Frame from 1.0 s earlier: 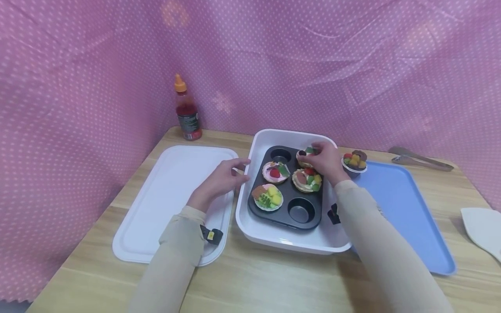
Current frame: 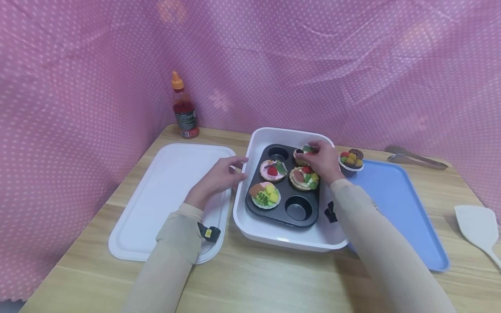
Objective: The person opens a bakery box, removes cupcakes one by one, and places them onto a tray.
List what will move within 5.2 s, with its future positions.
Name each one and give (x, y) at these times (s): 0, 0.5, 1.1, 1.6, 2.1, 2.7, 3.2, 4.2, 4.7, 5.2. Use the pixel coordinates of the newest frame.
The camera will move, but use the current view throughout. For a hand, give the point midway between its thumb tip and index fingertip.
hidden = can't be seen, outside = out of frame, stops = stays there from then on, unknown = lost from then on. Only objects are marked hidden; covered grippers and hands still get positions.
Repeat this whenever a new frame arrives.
cream cupcake with dark berry and green leaf: (304, 155) (304, 155) (304, 154) (305, 154) (306, 153) (307, 152) (313, 150) (316, 149) (317, 150) (320, 147)
right hand: (299, 150) (299, 150) (300, 149) (302, 148) (304, 145) (305, 141) (313, 138) (319, 138) (320, 138) (323, 134)

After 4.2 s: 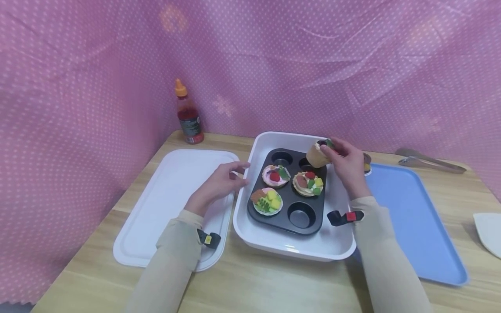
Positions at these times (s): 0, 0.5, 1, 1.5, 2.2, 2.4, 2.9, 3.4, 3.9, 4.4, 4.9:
cream cupcake with dark berry and green leaf: (319, 153) (319, 154) (321, 151) (336, 144) (384, 146) (386, 151) (393, 161) (395, 168) (396, 171) stops
right hand: (322, 141) (323, 141) (326, 138) (345, 131) (387, 135) (391, 138) (398, 148) (399, 156) (400, 159) (395, 161) (395, 161)

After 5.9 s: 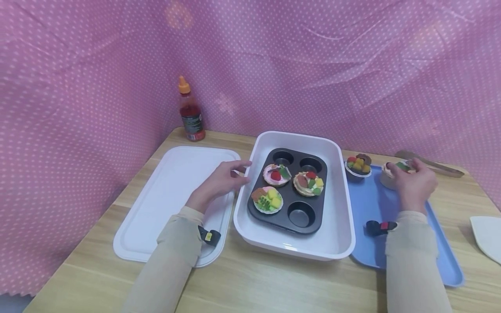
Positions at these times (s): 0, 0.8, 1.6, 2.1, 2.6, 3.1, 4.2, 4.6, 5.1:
right hand: (399, 160) (413, 134) (371, 124) (323, 134) (305, 143) (294, 149) (272, 171) stops

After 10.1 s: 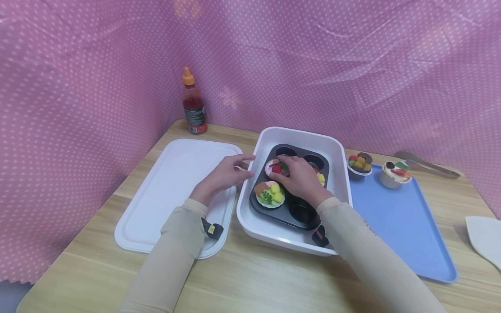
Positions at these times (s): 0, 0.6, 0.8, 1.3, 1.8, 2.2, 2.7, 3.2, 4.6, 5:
pink frosted cupcake with strawberry: (276, 169) (276, 169) (276, 169) (277, 169) (277, 169) (277, 169) (277, 168) (280, 164) (310, 150) (325, 143)
right hand: (270, 166) (268, 166) (268, 166) (269, 166) (270, 165) (272, 157) (272, 157) (277, 151) (312, 134) (331, 126)

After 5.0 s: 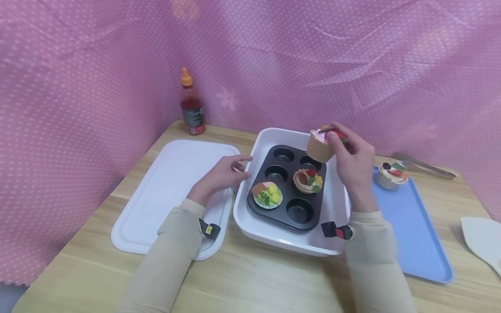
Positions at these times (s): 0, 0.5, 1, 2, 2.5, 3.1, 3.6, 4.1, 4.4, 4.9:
pink frosted cupcake with strawberry: (322, 144) (358, 143) (374, 157) (369, 183) (363, 190) (360, 192) stops
right hand: (328, 128) (369, 128) (384, 143) (373, 170) (367, 176) (362, 180) (360, 181) (358, 182) (359, 182) (363, 176)

